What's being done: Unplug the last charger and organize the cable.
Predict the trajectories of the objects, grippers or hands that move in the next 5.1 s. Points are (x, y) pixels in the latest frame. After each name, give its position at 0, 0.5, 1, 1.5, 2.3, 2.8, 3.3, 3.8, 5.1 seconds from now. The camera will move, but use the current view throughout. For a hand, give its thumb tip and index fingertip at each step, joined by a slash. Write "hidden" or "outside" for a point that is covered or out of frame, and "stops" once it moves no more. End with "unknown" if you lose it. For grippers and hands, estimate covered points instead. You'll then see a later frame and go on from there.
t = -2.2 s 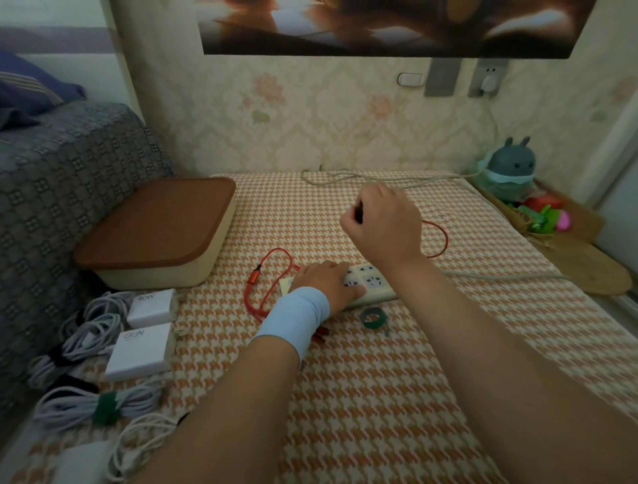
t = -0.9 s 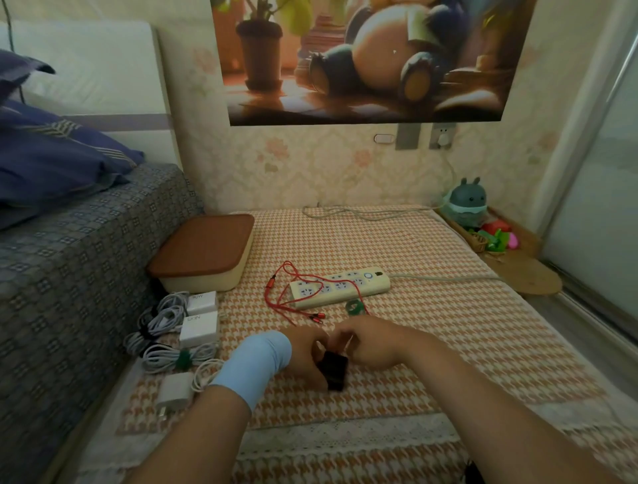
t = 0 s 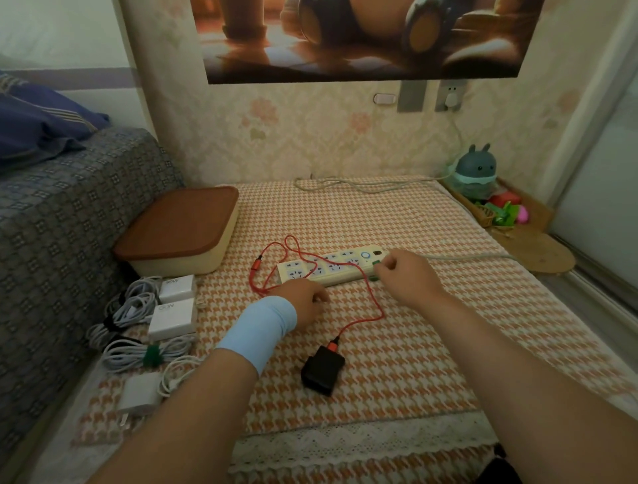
black charger with red cable: (323, 369) (284, 369) (286, 369) (276, 373) (217, 358) (244, 352) (259, 347) (245, 359) (249, 376)
left hand: (323, 302)/(326, 301) (319, 353)/(327, 340) (327, 292)/(323, 274) (347, 273)/(356, 285) (210, 171)/(207, 188) (240, 215)/(253, 223) (349, 216)/(362, 225) (201, 131)/(201, 178) (112, 134)/(139, 183)
right hand: (378, 263)/(385, 275) (370, 279)/(367, 261) (342, 300)/(339, 296) (340, 237)/(338, 219) (363, 244)/(393, 276) (387, 243)/(364, 262) (338, 237)/(342, 263) (377, 234)/(412, 263) (399, 217)/(409, 241)

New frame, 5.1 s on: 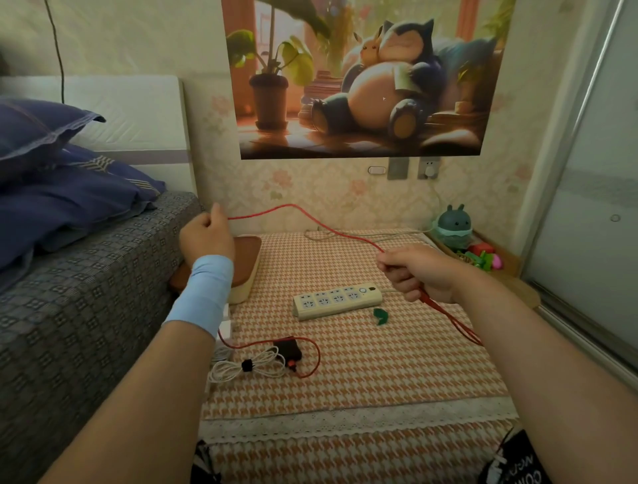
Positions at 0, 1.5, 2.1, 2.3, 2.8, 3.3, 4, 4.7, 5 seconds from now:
black charger with red cable: (287, 350) (332, 332) (339, 327) (338, 329) (335, 332) (334, 332) (374, 312) (355, 306) (347, 326)
left hand: (215, 208)/(227, 235) (324, 331)/(332, 312) (320, 315)/(319, 324) (276, 296)/(285, 310) (315, 320)/(309, 312) (316, 344)/(306, 346) (331, 275)/(328, 283) (299, 243)/(307, 246) (308, 247)/(311, 252)
right hand: (377, 256)/(383, 270) (357, 339)/(338, 344) (334, 325)/(339, 311) (346, 339)/(350, 341) (323, 315)/(325, 326) (332, 339)/(329, 338) (351, 292)/(355, 307) (324, 277)/(318, 289) (312, 316)/(318, 324)

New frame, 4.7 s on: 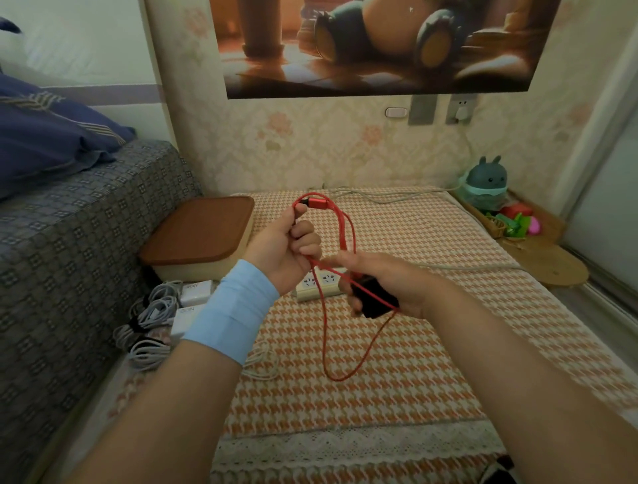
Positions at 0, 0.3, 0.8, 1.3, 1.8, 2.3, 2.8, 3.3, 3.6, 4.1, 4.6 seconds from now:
black charger with red cable: (373, 296) (361, 326) (377, 339) (390, 333) (391, 316) (375, 315) (366, 331) (351, 327) (343, 320) (344, 306) (307, 312)
left hand: (295, 207)/(305, 212) (307, 212)/(311, 221) (278, 227)/(282, 238) (265, 272)/(280, 265) (339, 300)/(323, 309) (320, 260)/(324, 272) (322, 250)/(344, 261) (308, 243)/(313, 255) (298, 239)/(303, 250) (328, 251)/(346, 274) (317, 276)/(332, 293)
right hand: (329, 257)/(321, 271) (312, 312)/(320, 323) (332, 337)/(349, 346) (343, 320)/(346, 334) (349, 297)/(357, 311) (340, 291)/(343, 304) (305, 318)/(318, 320) (316, 311)/(319, 323) (307, 304)/(306, 314) (315, 287)/(313, 292) (350, 247)/(352, 238)

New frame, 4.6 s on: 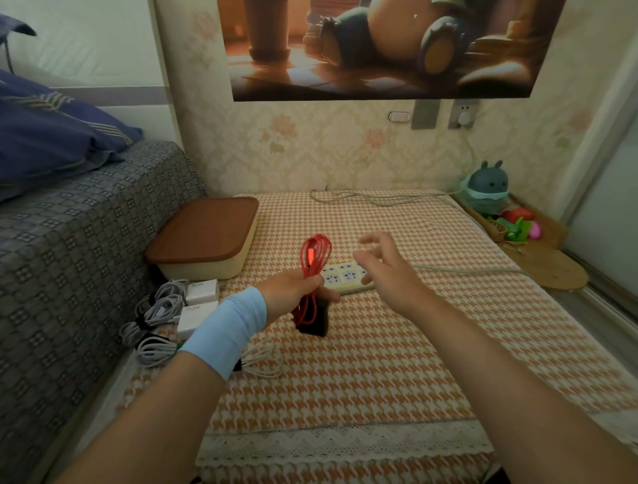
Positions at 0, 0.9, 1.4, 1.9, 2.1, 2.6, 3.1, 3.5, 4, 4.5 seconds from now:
black charger with red cable: (312, 311) (348, 314) (343, 299) (327, 299) (325, 300) (322, 310) (331, 316) (325, 311) (317, 309) (309, 332)
green velcro cable tie: hidden (403, 298) (391, 275) (352, 262) (359, 269) (358, 256) (334, 271) (345, 271) (340, 268) (344, 292)
left hand: (322, 276)/(336, 293) (354, 283)/(355, 298) (337, 267)/(347, 278) (330, 261)/(337, 274) (330, 261)/(338, 274) (329, 274)/(338, 285) (354, 278)/(350, 298) (338, 260)/(349, 283) (339, 261)/(342, 274) (347, 291)/(349, 303)
right hand: (355, 248)/(356, 239) (411, 251)/(400, 257) (387, 282)/(401, 297) (356, 272)/(350, 275) (366, 285)/(353, 284) (363, 251)/(353, 264) (343, 273)/(353, 287) (348, 275)/(347, 286) (353, 282)/(353, 283) (350, 284)/(346, 273)

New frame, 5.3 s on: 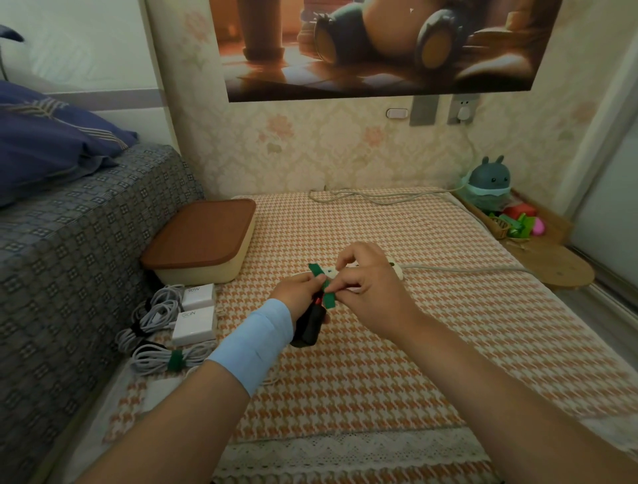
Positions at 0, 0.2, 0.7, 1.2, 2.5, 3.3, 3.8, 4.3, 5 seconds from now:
black charger with red cable: (308, 324) (308, 314) (308, 310) (319, 315) (324, 333) (319, 347) (314, 328) (318, 321) (321, 320)
green velcro cable tie: (324, 287) (321, 275) (314, 266) (329, 266) (342, 287) (327, 293) (324, 282) (333, 288) (339, 293)
left hand: (325, 277)/(329, 290) (316, 266)/(321, 276) (303, 256)/(305, 281) (323, 257)/(334, 266) (341, 279)/(339, 293) (329, 283)/(331, 297) (327, 278)/(331, 286) (331, 287)/(333, 286) (336, 293)/(345, 288)
right hand: (331, 291)/(328, 291) (331, 274)/(327, 274) (317, 278)/(324, 272) (336, 274)/(333, 273) (348, 280)/(348, 284) (336, 302)/(331, 293) (333, 284)/(331, 280) (338, 296)/(338, 287) (343, 295)/(341, 279)

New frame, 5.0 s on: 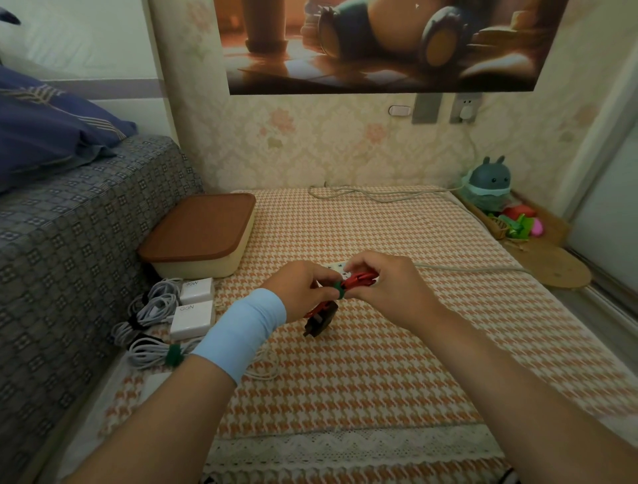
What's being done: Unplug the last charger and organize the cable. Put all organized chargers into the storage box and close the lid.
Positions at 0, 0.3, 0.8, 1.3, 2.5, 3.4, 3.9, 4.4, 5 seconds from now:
black charger with red cable: (321, 316) (321, 320) (328, 311) (346, 320) (311, 326) stops
green velcro cable tie: (340, 289) (342, 291) (331, 275) (321, 300) (288, 335) stops
cream storage box: (197, 267) (197, 267) (197, 267) (197, 267) (197, 267) (189, 260) (291, 258) stops
brown storage box lid: (200, 227) (200, 227) (200, 227) (200, 227) (200, 227) (202, 222) (295, 218) (300, 214) (305, 215)
left hand: (337, 290)/(347, 284) (339, 292)/(346, 289) (336, 273)/(335, 276) (327, 290)/(325, 293) (287, 323)/(286, 314) (229, 261)/(222, 241) (270, 253)/(252, 226) (255, 229)/(244, 214) (263, 245)/(265, 229)
right hand: (344, 291)/(343, 275) (343, 292)/(342, 285) (340, 290)/(339, 266) (338, 308)/(341, 309) (298, 337)/(298, 313) (241, 247)/(237, 246) (275, 257)/(282, 239) (262, 239)/(282, 237) (282, 235)/(279, 227)

